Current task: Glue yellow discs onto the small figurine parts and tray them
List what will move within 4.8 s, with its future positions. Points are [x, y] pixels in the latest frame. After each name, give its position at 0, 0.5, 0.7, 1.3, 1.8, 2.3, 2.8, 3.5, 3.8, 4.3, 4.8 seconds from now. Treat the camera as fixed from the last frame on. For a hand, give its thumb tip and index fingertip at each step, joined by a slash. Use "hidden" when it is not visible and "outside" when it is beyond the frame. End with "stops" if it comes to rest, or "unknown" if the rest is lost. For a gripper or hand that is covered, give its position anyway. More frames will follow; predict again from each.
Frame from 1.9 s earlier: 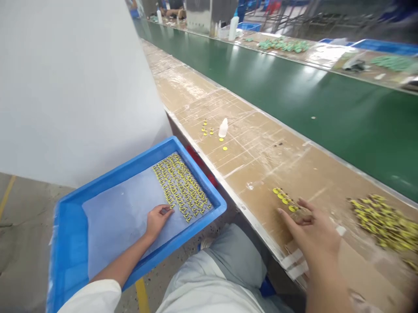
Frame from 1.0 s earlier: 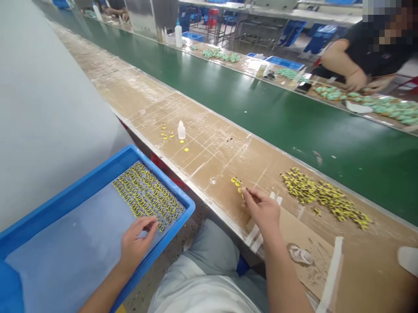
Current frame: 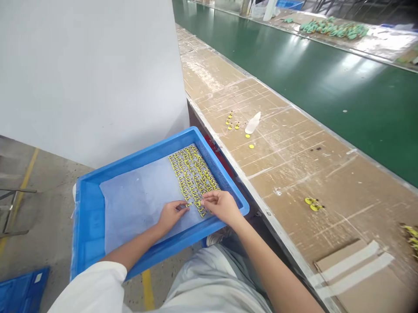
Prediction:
yellow-black figurine on yellow disc: [201, 203] [192, 204] [190, 204] [190, 207] hidden hidden hidden hidden hidden hidden hidden
yellow-black figurine on yellow disc: [315, 207] [315, 207] [315, 207] [315, 207] [315, 207] [315, 207] [313, 203] [195, 208] [196, 204] [204, 203] [194, 209]
yellow-black figurine on yellow disc: [310, 201] [310, 201] [310, 201] [310, 201] [310, 201] [310, 201] [307, 198] [191, 207] [187, 208] [192, 211] [191, 211]
left hand: [189, 208]/[189, 204] [188, 205]/[188, 202] [185, 207]/[187, 202] [188, 211]/[190, 208] [190, 209]/[189, 206] [192, 208]/[190, 205] [187, 208]/[187, 204] [191, 212]/[194, 205] [188, 212]/[188, 208] [192, 216]/[194, 216] [192, 217]/[193, 212]
right hand: [200, 203]/[202, 199] [192, 202]/[194, 202] [188, 203]/[191, 202] [187, 204]/[191, 201] [230, 179]/[231, 177] [328, 210]/[337, 205] [310, 199]/[312, 201] [190, 205]/[192, 207] [192, 207]/[196, 202] [203, 202]/[203, 201] [192, 208]/[195, 208]

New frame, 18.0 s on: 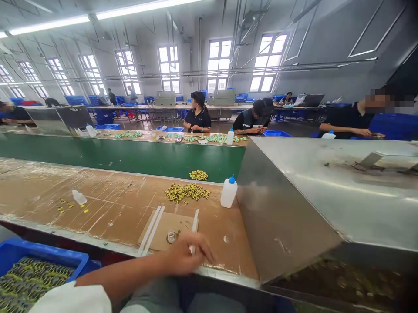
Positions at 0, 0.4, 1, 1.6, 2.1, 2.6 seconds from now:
small heap of yellow-black figurine parts: [199, 175] [199, 175] [194, 175] [191, 177] [188, 176] [188, 179]
left hand: [217, 258]/[215, 266] [185, 177]/[185, 173] [188, 169]/[190, 167] [189, 170]/[191, 172] [180, 169]/[185, 170] [186, 176]/[191, 177]

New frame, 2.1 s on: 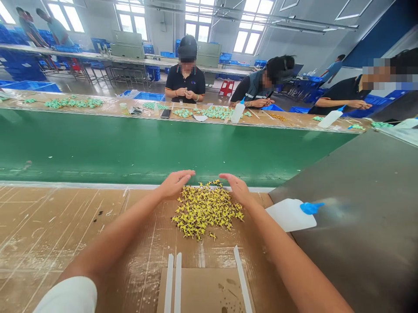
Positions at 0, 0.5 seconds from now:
left hand: [192, 179]/[198, 178] [204, 191]/[210, 189]
right hand: [226, 178]/[218, 180] [215, 188]/[209, 188]

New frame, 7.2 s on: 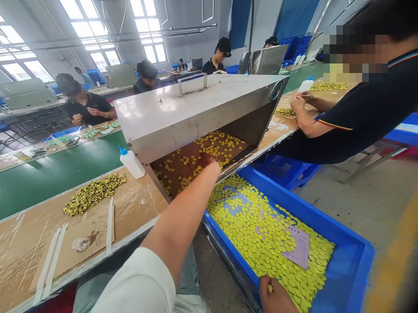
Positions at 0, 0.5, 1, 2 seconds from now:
handful of yellow discs: hidden [212, 240] [117, 269] [28, 289]

